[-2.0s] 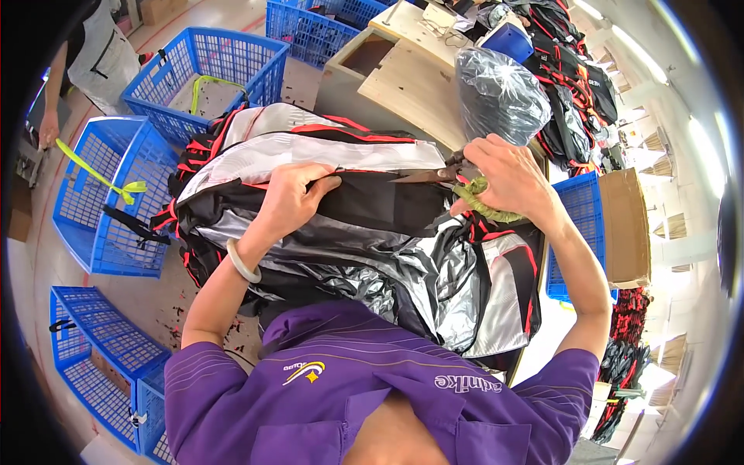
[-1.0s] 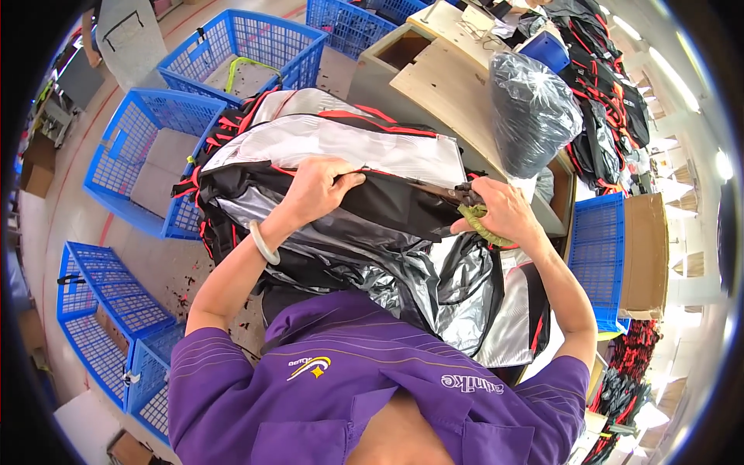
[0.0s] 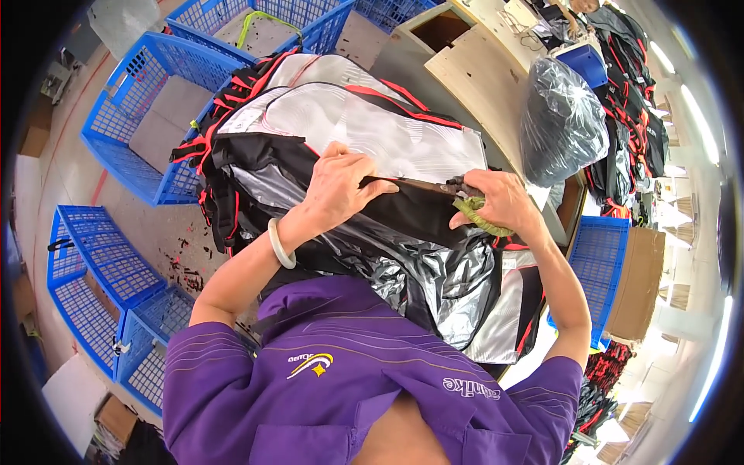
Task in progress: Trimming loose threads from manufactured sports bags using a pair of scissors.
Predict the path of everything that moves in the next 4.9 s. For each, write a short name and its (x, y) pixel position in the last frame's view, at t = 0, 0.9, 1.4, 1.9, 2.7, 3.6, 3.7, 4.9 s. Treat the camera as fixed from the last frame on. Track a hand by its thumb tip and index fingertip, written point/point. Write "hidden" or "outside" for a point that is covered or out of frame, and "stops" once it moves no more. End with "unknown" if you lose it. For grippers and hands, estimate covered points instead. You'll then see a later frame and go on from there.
scissors with green-wrapped handles: (457, 192) (431, 195) (428, 194) (417, 192) (449, 232) (391, 180) (399, 179) (364, 182)
silver and black sports bag with red trim: (349, 180) (349, 188) (322, 183) (340, 176) (372, 195) (387, 207) (390, 209) (379, 196)
left hand: (390, 186)/(370, 181) (372, 192)/(348, 185) (377, 185)/(353, 181) (370, 187)/(349, 184) (305, 192)/(295, 170) (363, 203)/(345, 191) (375, 212)/(360, 199) (348, 198)/(345, 190)
right hand: (454, 225)/(479, 193) (429, 225)/(451, 199) (421, 222)/(446, 198) (412, 219)/(434, 197) (432, 257)/(453, 229) (374, 204)/(396, 196) (381, 204)/(401, 199) (361, 193)/(375, 183)

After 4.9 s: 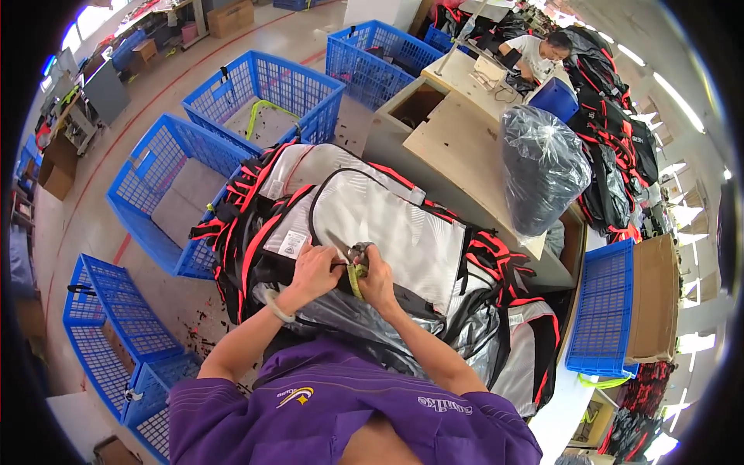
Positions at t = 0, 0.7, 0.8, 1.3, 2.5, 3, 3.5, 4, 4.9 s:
scissors with green-wrapped handles: (352, 256) (395, 258) (388, 270) (378, 273) (366, 272) (373, 262) (452, 311) (494, 305) (576, 459)
silver and black sports bag with red trim: (366, 267) (355, 274) (357, 274) (361, 272) (358, 272) (360, 272) (369, 277) (396, 276) (369, 187)
silver and black sports bag with red trim: (525, 355) (525, 355) (525, 355) (525, 355) (525, 355) (525, 355) (525, 355) (525, 355) (580, 362)
left hand: (340, 271)/(336, 265) (334, 269)/(319, 263) (335, 272)/(319, 265) (337, 271)/(318, 266) (335, 274)/(317, 240) (334, 275)/(317, 235) (319, 279)/(312, 265) (311, 276)/(324, 221) (528, 333)/(539, 329)
right hand: (350, 266)/(361, 257) (386, 269)/(403, 256) (384, 290)/(398, 267) (374, 295)/(394, 276) (363, 297)/(383, 278) (368, 283)/(389, 267) (441, 308)/(451, 314) (476, 292)/(488, 294) (581, 456)/(581, 463)

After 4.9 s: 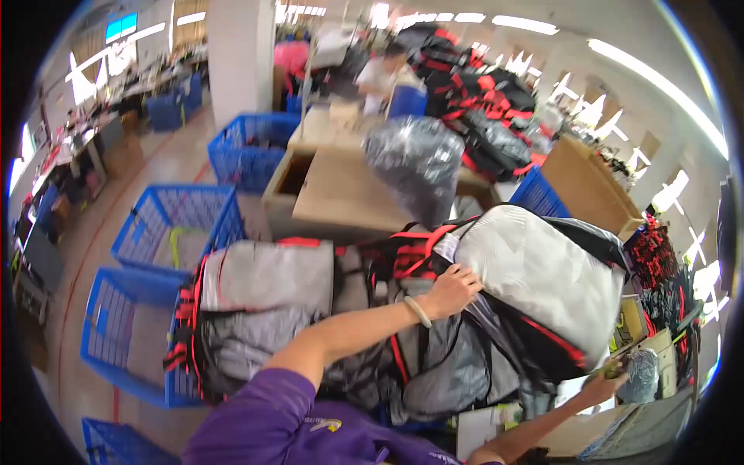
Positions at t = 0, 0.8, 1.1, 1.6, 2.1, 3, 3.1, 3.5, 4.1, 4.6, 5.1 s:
scissors with green-wrapped handles: (611, 367) (362, 264) (336, 263) (346, 301) (404, 287) (371, 274) (367, 276) (371, 270) (332, 275) (334, 279) (324, 282)
silver and black sports bag with red trim: (537, 291) (285, 325) (276, 325) (256, 315) (281, 314) (289, 350) stops
left hand: (468, 299)/(476, 290) (312, 418)/(310, 400) (306, 404)/(308, 393) (232, 227)/(237, 222) (257, 254)/(243, 265) (264, 296)/(263, 296) (263, 295)/(269, 286) (272, 307)/(267, 309) (280, 304)/(276, 311) (278, 304)/(275, 311) (255, 301)/(254, 301)
right hand: (614, 361)/(620, 366) (340, 268)/(354, 271) (330, 269)/(340, 267) (315, 314)/(332, 299) (372, 313)/(390, 291) (357, 287)/(368, 268) (349, 291)/(364, 273) (357, 291)/(366, 281) (340, 294)/(341, 261) (341, 301)/(348, 270) (321, 299)/(332, 279)

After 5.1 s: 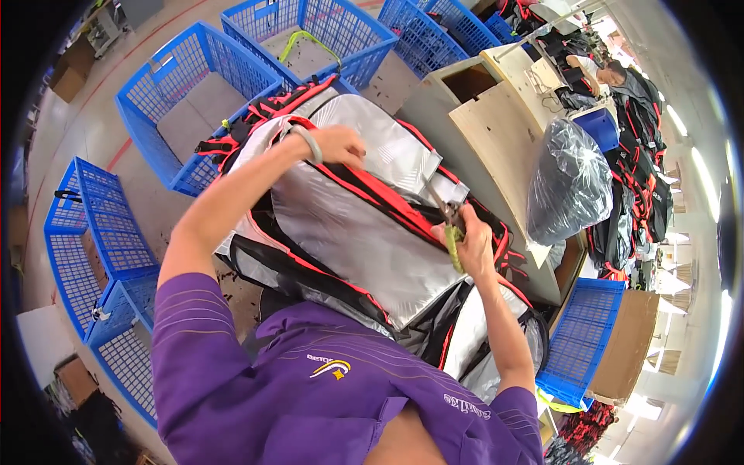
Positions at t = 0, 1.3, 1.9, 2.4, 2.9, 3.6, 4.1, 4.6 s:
scissors with green-wrapped handles: (450, 219) (433, 175) (433, 188) (430, 189) (476, 231) hidden hidden hidden
silver and black sports bag with red trim: (343, 238) (331, 234) (351, 246) (355, 237) (360, 230) (272, 205) (240, 198) (254, 191)
left hand: (359, 171)/(354, 168) (380, 176)/(369, 177) (353, 184)/(342, 187) (356, 180)/(344, 184) (350, 182)/(349, 158) (330, 202)/(320, 201) (275, 181)/(272, 180) (324, 199)/(326, 196)
right hand: (434, 231)/(458, 223) (411, 171)/(420, 154) (425, 221)/(441, 180) (420, 221)/(440, 188) (454, 237)/(474, 235) (386, 191)/(389, 174) (365, 148)/(381, 140) (409, 139)/(424, 122)

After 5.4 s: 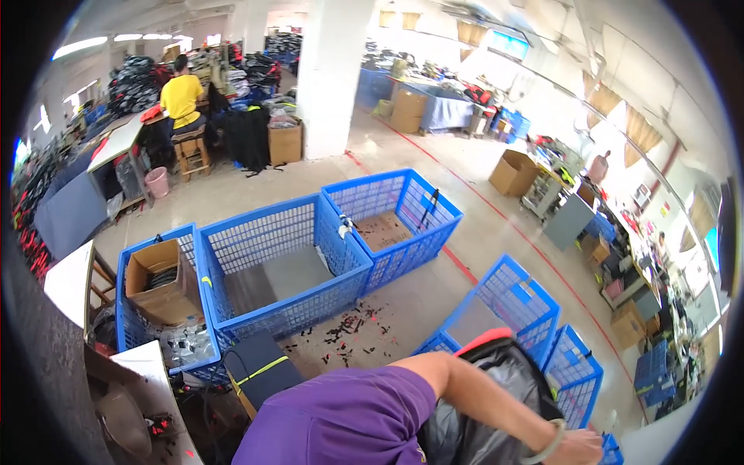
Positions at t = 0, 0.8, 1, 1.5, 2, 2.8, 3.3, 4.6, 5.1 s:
silver and black sports bag with red trim: (488, 401) outside outside outside outside outside outside outside outside
right hand: (550, 451)/(566, 444) outside outside unknown

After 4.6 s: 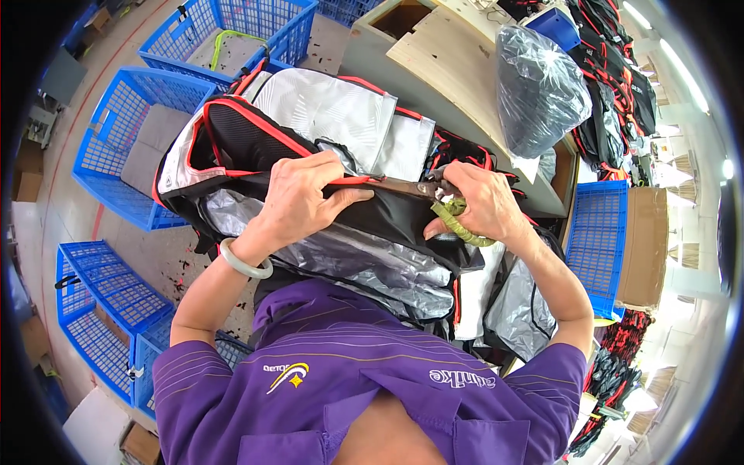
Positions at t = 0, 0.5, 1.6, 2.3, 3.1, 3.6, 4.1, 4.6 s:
scissors with green-wrapped handles: (434, 192) (436, 190) (454, 195) (413, 154) (404, 179) (380, 181) (413, 164) (486, 222)
silver and black sports bag with red trim: (320, 215) (324, 216) (313, 205) (326, 215) (332, 207) (335, 204) (337, 197) (356, 211)
left hand: (363, 197)/(338, 184) (361, 197)/(341, 183) (283, 211)/(272, 192) (320, 205)/(296, 204) (324, 204)/(300, 197) (325, 198)/(299, 138) (324, 211)/(299, 136) (294, 201)/(283, 188)
right hand: (427, 236)/(457, 194) (429, 229)/(458, 190) (435, 215)/(451, 191) (388, 195)/(412, 157) (399, 218)/(421, 184) (381, 222)/(396, 175) (398, 189)/(426, 164) (458, 233)/(470, 224)

